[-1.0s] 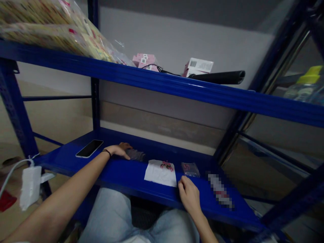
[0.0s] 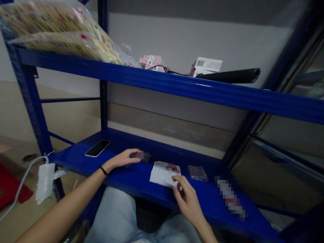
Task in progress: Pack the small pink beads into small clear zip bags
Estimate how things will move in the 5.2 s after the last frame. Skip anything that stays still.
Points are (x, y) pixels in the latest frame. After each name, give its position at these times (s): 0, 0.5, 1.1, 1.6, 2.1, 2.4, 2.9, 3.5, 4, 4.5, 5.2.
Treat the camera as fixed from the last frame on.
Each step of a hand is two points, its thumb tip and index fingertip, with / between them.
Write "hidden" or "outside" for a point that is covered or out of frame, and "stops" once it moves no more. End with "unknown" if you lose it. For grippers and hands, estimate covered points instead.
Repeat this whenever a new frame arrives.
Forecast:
small clear zip bag: (140, 156) (146, 195) (154, 171) (156, 172) (156, 173) (156, 173) (155, 172) (154, 172) (152, 174) (153, 175) (152, 173)
left hand: (141, 160)/(144, 154) (148, 213)/(155, 190) (157, 168)/(160, 163) (159, 170)/(162, 166) (160, 172)/(163, 167) (163, 174)/(164, 167) (157, 168)/(161, 165) (155, 166)/(161, 166) (149, 162)/(160, 166) (155, 167)/(161, 167) (150, 161)/(158, 164)
right hand: (175, 186)/(171, 180) (154, 215)/(144, 210) (180, 172)/(177, 172) (180, 173)/(177, 172) (179, 171)/(177, 172) (173, 164)/(171, 166) (182, 169)/(178, 168) (179, 170)/(176, 171) (180, 168)/(178, 169) (172, 160)/(168, 158) (177, 171)/(173, 170)

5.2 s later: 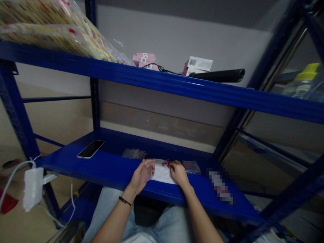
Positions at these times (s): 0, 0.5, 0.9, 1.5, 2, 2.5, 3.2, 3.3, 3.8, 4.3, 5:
small clear zip bag: (148, 170) (144, 170) (149, 172) (152, 172) (149, 170) (149, 171) (150, 177) (151, 184) (146, 198) (148, 207) (191, 167)
left hand: (146, 159)/(154, 162) (140, 158)/(150, 159) (149, 163)/(155, 163) (155, 167)/(159, 165) (148, 162)/(155, 163) (149, 163)/(155, 163) (151, 164)/(159, 167) (152, 167)/(158, 174) (148, 183)/(146, 192) (151, 192)/(150, 201) (129, 158)/(130, 156)
right hand: (172, 167)/(168, 166) (173, 165)/(169, 166) (171, 165)/(170, 166) (164, 158)/(160, 160) (166, 162)/(164, 164) (167, 162)/(164, 165) (159, 171)/(156, 173) (160, 174)/(158, 178) (155, 184)/(156, 188) (150, 194)/(152, 198) (199, 164)/(198, 166)

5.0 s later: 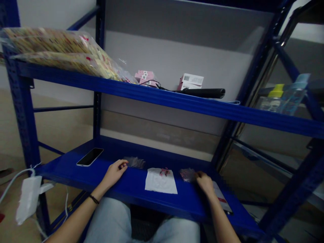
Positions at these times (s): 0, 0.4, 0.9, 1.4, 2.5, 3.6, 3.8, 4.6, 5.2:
small clear zip bag: hidden hidden (147, 180) (144, 193) (152, 177) (148, 173) (147, 174) (141, 174) (141, 176)
left hand: (127, 165)/(129, 163) (134, 168)/(137, 156) (146, 188)/(152, 173) (144, 211)/(152, 186) (157, 181)/(156, 169) (151, 174)/(151, 166) (151, 174)/(152, 166) (139, 165)/(146, 165) (140, 167)/(148, 166)
right hand: (196, 172)/(195, 174) (189, 181)/(188, 177) (159, 189)/(151, 183) (147, 207)/(140, 201) (160, 168)/(158, 173) (157, 163)/(155, 163) (156, 164)/(152, 163) (165, 172)/(162, 174) (156, 163)/(154, 164)

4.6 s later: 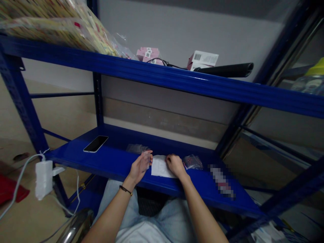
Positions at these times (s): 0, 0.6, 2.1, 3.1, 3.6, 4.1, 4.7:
small clear zip bag: (146, 161) (146, 163) (157, 169) (150, 161) (152, 164) (151, 163) (152, 165)
left hand: (144, 153)/(151, 152) (145, 154)/(153, 154) (163, 170)/(167, 161) (150, 156)/(156, 154) (153, 157)/(157, 156) (150, 155)/(157, 155) (154, 159)/(160, 159)
right hand: (169, 159)/(166, 161) (161, 151)/(159, 152) (165, 161)/(161, 162) (167, 157)/(165, 159) (167, 151)/(165, 156) (170, 164)/(167, 166) (161, 161)/(157, 160)

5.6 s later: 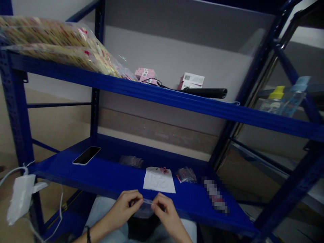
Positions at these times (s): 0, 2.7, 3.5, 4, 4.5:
small clear zip bag: (145, 209) (185, 175) stops
small clear zip bag: hidden hidden (137, 158) (136, 167) (134, 181)
left hand: (144, 200)/(141, 207) (131, 155)/(131, 155) (139, 167)/(141, 154) unknown
right hand: (152, 204)/(153, 211) (177, 192)/(173, 188) unknown

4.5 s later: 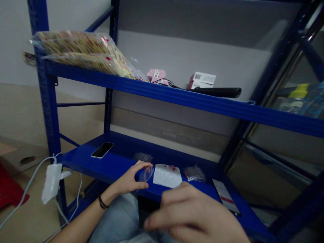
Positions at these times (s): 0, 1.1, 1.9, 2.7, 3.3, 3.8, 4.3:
small clear zip bag: (146, 174) (149, 194) (158, 173) (159, 173) (151, 171) (150, 170) (158, 168)
left hand: (149, 186)/(152, 165) (153, 205)/(156, 185) (163, 174)/(163, 165) (164, 177)/(163, 166) (156, 166)/(157, 162) (149, 163)/(155, 161) (163, 166)/(164, 162)
right hand: (165, 231)/(153, 227) (176, 186)/(171, 182) (173, 167)/(172, 169) (164, 167)/(162, 170) (172, 166)/(169, 168) (171, 167)/(169, 169) (167, 158)/(164, 160)

